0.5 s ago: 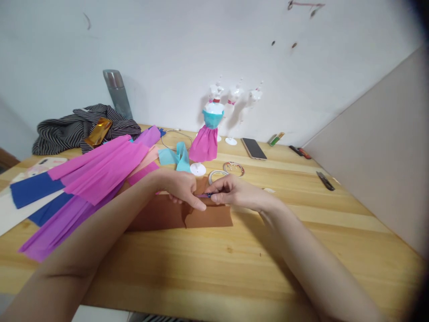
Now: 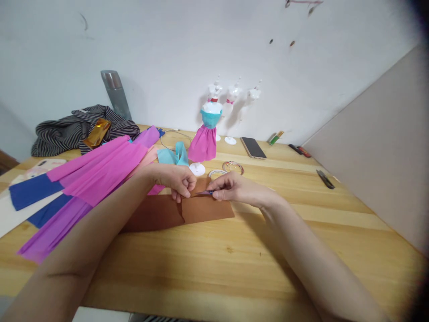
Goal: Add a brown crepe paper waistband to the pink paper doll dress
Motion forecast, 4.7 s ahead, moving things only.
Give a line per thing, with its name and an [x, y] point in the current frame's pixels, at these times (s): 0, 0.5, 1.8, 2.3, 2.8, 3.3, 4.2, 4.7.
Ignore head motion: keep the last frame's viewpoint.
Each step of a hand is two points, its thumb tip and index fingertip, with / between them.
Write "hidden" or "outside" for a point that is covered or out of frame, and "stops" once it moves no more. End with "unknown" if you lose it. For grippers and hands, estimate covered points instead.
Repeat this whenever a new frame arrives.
blue thread snips: [208, 192] [205, 197] [200, 198] [200, 198] [200, 198] [200, 200] [193, 242] [193, 242]
brown crepe paper sheet: [177, 211] [176, 210] [175, 210] [174, 210] [175, 210] [176, 213] [187, 216] [187, 216]
narrow brown crepe paper strip: [202, 183] [199, 187] hidden hidden hidden [199, 187] [217, 166] [210, 166]
left hand: [187, 198]/[188, 192] [188, 195]/[189, 193] [190, 196]/[190, 196] [190, 196]/[190, 195] [190, 196]/[189, 196] [190, 194]/[191, 194] [197, 168]/[200, 170] [196, 169]/[199, 170]
right hand: [211, 199]/[209, 201] [205, 205]/[203, 207] [200, 201]/[208, 208] [200, 199]/[208, 207] [201, 201]/[201, 204] [200, 206]/[198, 207] [201, 203]/[189, 180] [222, 158]/[223, 165]

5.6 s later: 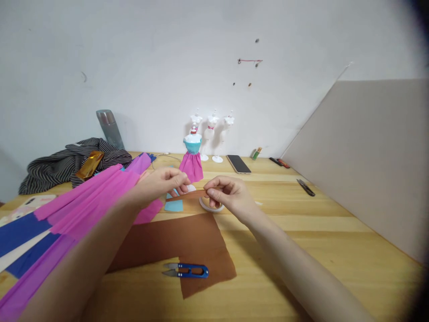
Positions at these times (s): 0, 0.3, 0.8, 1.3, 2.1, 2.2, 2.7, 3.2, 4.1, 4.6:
narrow brown crepe paper strip: [189, 195] [200, 190] [201, 187] [202, 183] [202, 182] [201, 182] [203, 193] [202, 194] [201, 189] [197, 182]
left hand: [192, 179]/[188, 187] [197, 199]/[195, 194] [195, 187]/[192, 186] [196, 185]/[195, 182] [191, 183]/[190, 181] [191, 185]/[190, 180] [199, 195]/[197, 206] [200, 199]/[199, 205] [194, 195]/[190, 201] [185, 178]/[176, 186]
right hand: [204, 191]/[207, 190] [202, 193]/[205, 192] [211, 187]/[211, 185] [216, 186]/[216, 183] [212, 184]/[212, 177] [212, 184]/[212, 178] [208, 193]/[200, 192] [203, 193]/[204, 196] [206, 187]/[214, 195] [212, 182]/[218, 189]

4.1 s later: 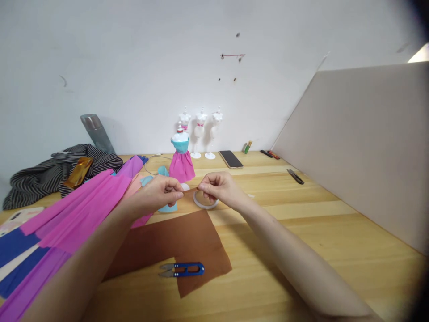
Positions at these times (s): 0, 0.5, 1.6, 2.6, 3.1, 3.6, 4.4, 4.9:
narrow brown crepe paper strip: [190, 189] [185, 182] [187, 177] [190, 176] [192, 174] [192, 174] [188, 167] [180, 155]
left hand: [184, 195]/[181, 201] [173, 179]/[165, 187] [176, 178]/[170, 174] [175, 179]/[178, 178] [178, 179]/[180, 177] [175, 180]/[179, 181] [174, 174]/[169, 176] [167, 160]/[160, 158]
right hand: [195, 186]/[204, 193] [200, 180]/[207, 186] [203, 177]/[208, 177] [205, 175]/[204, 174] [210, 171]/[205, 171] [211, 171]/[209, 175] [208, 163]/[211, 164] [195, 153]/[197, 154]

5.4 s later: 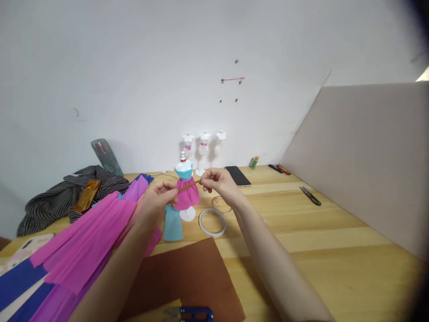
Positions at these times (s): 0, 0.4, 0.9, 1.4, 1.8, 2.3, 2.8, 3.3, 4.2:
left hand: [178, 193]/[176, 189] [177, 189]/[181, 192] [178, 185]/[179, 188] [178, 184]/[178, 186] [179, 181]/[178, 185] [184, 181]/[180, 182] [179, 182]/[177, 180] stops
right hand: [201, 182]/[203, 182] [200, 180]/[202, 181] [198, 177]/[201, 179] [195, 176]/[197, 176] [193, 174]/[195, 175] [192, 175]/[193, 175] [192, 180]/[194, 180] [194, 178]/[196, 178] [194, 178]/[197, 178]

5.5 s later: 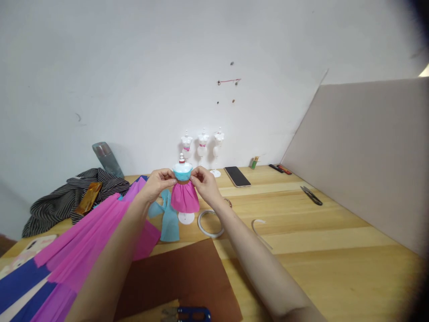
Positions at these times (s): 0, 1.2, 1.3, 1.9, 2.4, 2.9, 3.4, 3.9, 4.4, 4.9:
narrow brown crepe paper strip: [184, 182] [185, 185] [184, 185] [183, 192] [184, 190] [188, 194] [194, 199] [195, 201] [191, 196] [189, 192]
mini mannequin in pink and teal paper dress: [184, 186] [185, 189] [185, 189] [184, 196] [183, 194] [187, 198] [191, 203] [192, 204] [188, 200] [187, 195]
left hand: [179, 182]/[175, 180] [181, 184]/[178, 181] [181, 185]/[178, 181] [180, 189]/[179, 185] [179, 189]/[178, 187] [184, 194]/[181, 194] [186, 197]/[185, 198] [191, 196]/[188, 194] [187, 191]/[186, 177] [182, 185]/[175, 162]
right hand: [191, 178]/[192, 179] [191, 180]/[194, 184] [192, 180]/[194, 185] [184, 190]/[187, 188] [187, 188]/[182, 186] [189, 198]/[188, 190] [199, 203]/[189, 189] [202, 206]/[194, 191] [194, 201]/[191, 194] [189, 197]/[187, 187]

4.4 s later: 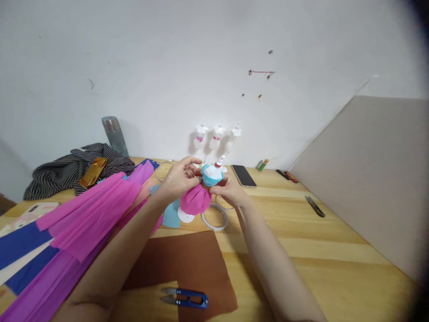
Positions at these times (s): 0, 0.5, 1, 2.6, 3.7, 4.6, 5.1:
narrow brown crepe paper strip: [206, 186] [203, 181] [204, 175] [197, 171] [202, 173] [204, 168] [201, 170]
mini mannequin in pink and teal paper dress: [203, 190] [202, 185] [202, 180] [194, 176] stops
left hand: [203, 181]/[202, 165] [196, 174]/[192, 149] [200, 174]/[199, 172] [196, 173]/[196, 170] [197, 178]/[195, 172] [194, 172]/[198, 167] [197, 172]/[198, 169]
right hand: [209, 192]/[205, 184] [204, 187]/[201, 176] [202, 179]/[203, 171] [204, 177]/[195, 171] [204, 173]/[207, 175] [211, 171]/[212, 172] [206, 175]/[206, 175]

